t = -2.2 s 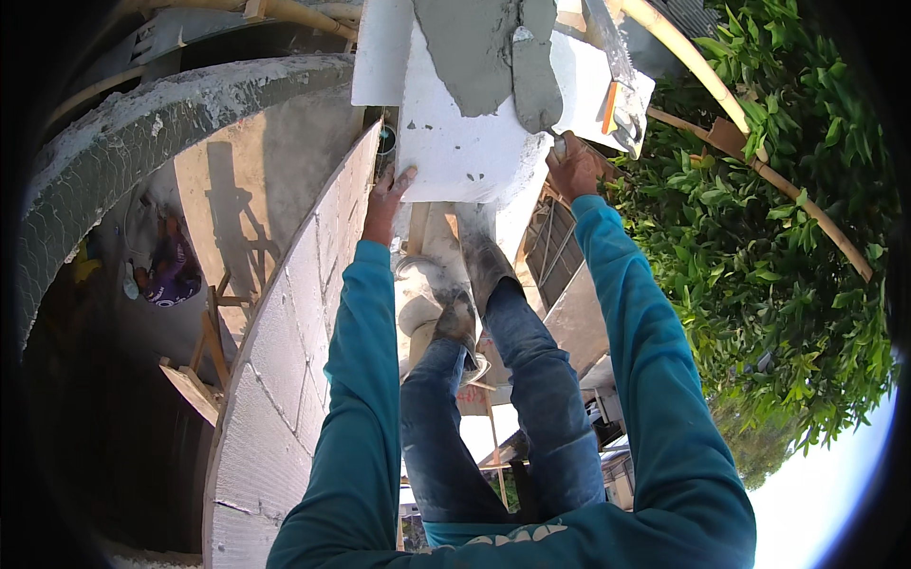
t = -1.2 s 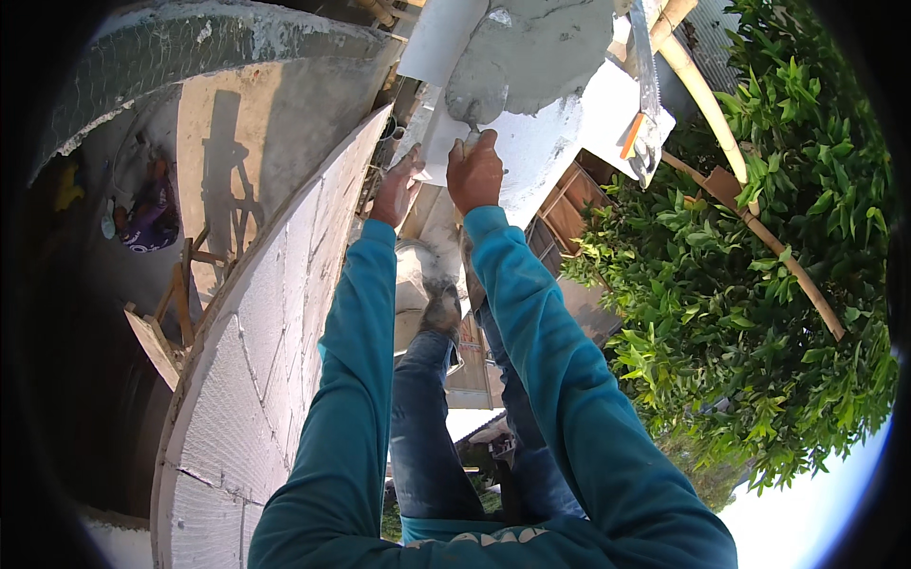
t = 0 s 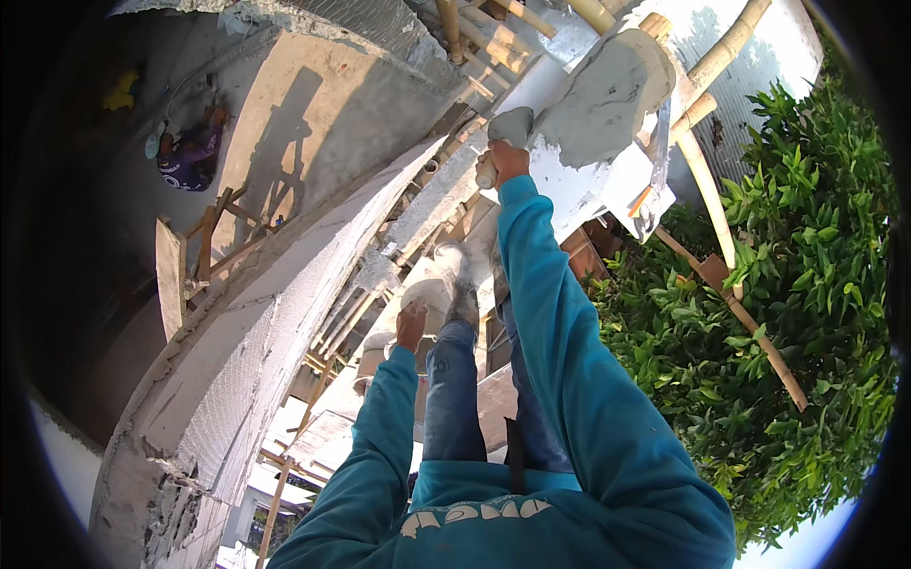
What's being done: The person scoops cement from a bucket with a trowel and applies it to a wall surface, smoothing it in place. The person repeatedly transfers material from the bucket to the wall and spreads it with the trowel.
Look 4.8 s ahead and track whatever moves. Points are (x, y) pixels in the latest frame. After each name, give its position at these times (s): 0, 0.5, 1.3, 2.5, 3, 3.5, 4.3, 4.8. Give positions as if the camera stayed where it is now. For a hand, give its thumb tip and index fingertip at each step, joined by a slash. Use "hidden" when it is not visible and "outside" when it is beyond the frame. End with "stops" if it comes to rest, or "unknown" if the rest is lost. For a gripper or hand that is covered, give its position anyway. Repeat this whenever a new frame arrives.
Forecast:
pointed mason's trowel with wooden handle: (505, 135) (626, 155) (576, 192) (367, 410) (380, 401) (396, 404) stops
rectangular notched trowel with wooden handle: hidden hidden hidden (379, 401) (379, 401) (382, 398) (329, 428) (297, 538)
left hand: (423, 305)/(422, 296) (435, 331)/(436, 321) (411, 352)/(406, 345) (415, 393)/(409, 397) (411, 401)/(408, 403) (416, 408)/(413, 408) (381, 421)/(379, 401) (305, 513)/(302, 500)
right hand: (485, 143)/(492, 146) (625, 178)/(616, 168) (580, 203)/(583, 198) (385, 379)/(382, 368) (390, 370)/(385, 360) (393, 384)/(386, 378) (376, 394)/(362, 402) (352, 459)/(324, 446)

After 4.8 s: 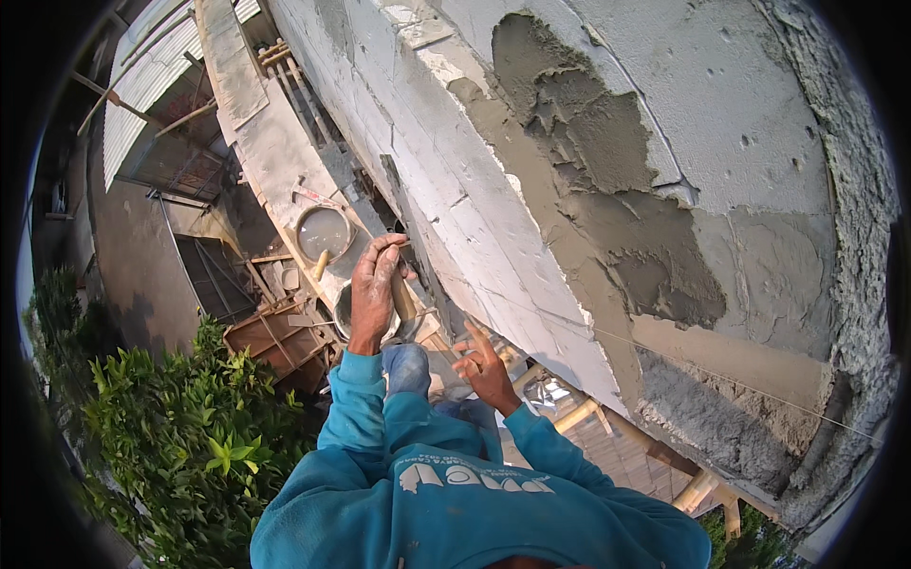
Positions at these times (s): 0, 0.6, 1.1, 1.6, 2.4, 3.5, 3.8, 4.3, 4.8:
rectangular notched trowel with wooden handle: (417, 263) (460, 106) (414, 176) (487, 247) (501, 53) (653, 226) (674, 253) (694, 303) (696, 320)
left hand: (397, 249)/(403, 240) (403, 82)/(434, 102) (395, 171)/(396, 184) (463, 271)/(475, 222) (491, 19)/(478, 28) (650, 190)/(620, 178) (655, 222)/(639, 211) (677, 269)/(664, 259) (672, 295)/(663, 284)
right hand: (468, 364)/(468, 324) (508, 377)/(524, 340) (445, 295)/(469, 246) (490, 259)/(482, 223) (536, 362)/(539, 342) (581, 406)/(578, 393) (585, 410)/(581, 398) (629, 389)/(631, 372) (657, 357)/(668, 337)

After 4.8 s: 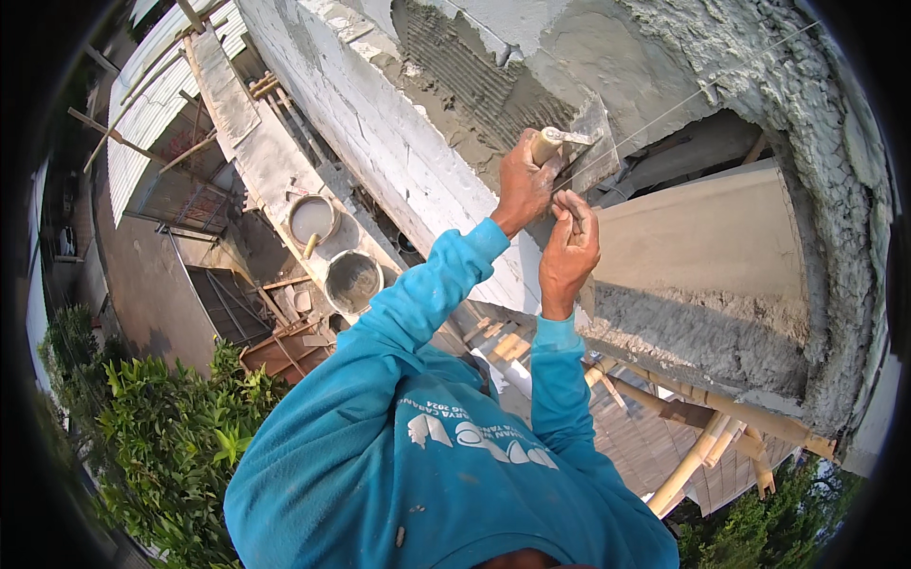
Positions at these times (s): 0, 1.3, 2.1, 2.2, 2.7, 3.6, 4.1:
rectangular notched trowel with wooden handle: (569, 149) (570, 159) (625, 239) (613, 258) (466, 261) (512, 158) (527, 144)
left hand: (562, 155)/(551, 149) (488, 147)/(488, 133) (438, 265)/(435, 262) (507, 298)/(513, 293) (434, 245)/(458, 253) (433, 190)/(397, 142) (318, 248)/(309, 238)
right hand: (566, 214)/(571, 193) (536, 164)/(549, 152) (601, 230)/(622, 215) (596, 261)/(620, 244) (453, 287)/(463, 268) (489, 162)/(484, 174) (494, 142)/(493, 154)

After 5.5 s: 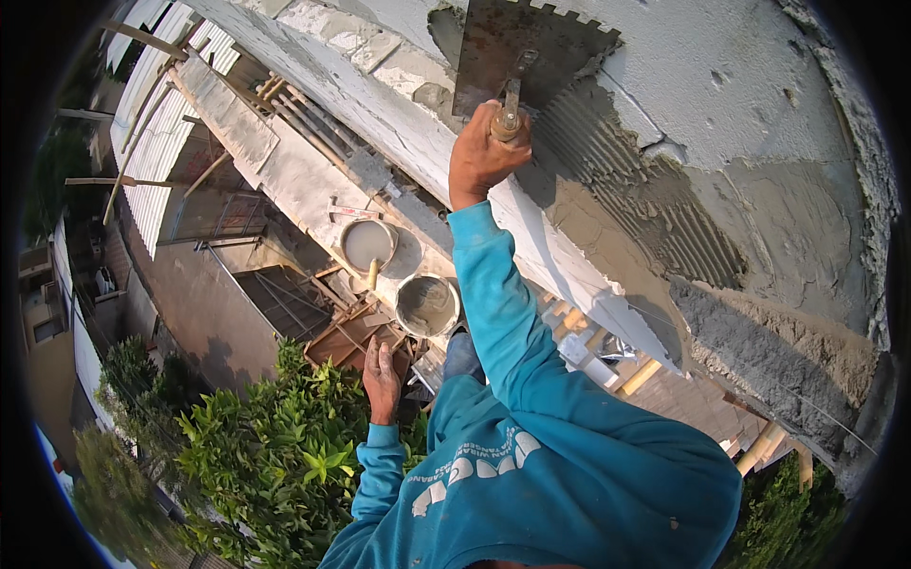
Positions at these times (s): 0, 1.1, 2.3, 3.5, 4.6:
rectangular notched trowel with wooden handle: (524, 68) (318, 152) (530, 177) (704, 432) (628, 294)
left hand: (384, 346)/(375, 339) (396, 343)/(391, 334) (430, 299)/(423, 290) (542, 307)/(533, 280) (646, 363)/(659, 355)
right hand: (492, 99)/(491, 117) (348, 204)/(364, 208) (530, 167)/(530, 137) (721, 446)/(725, 408) (652, 301)/(654, 266)

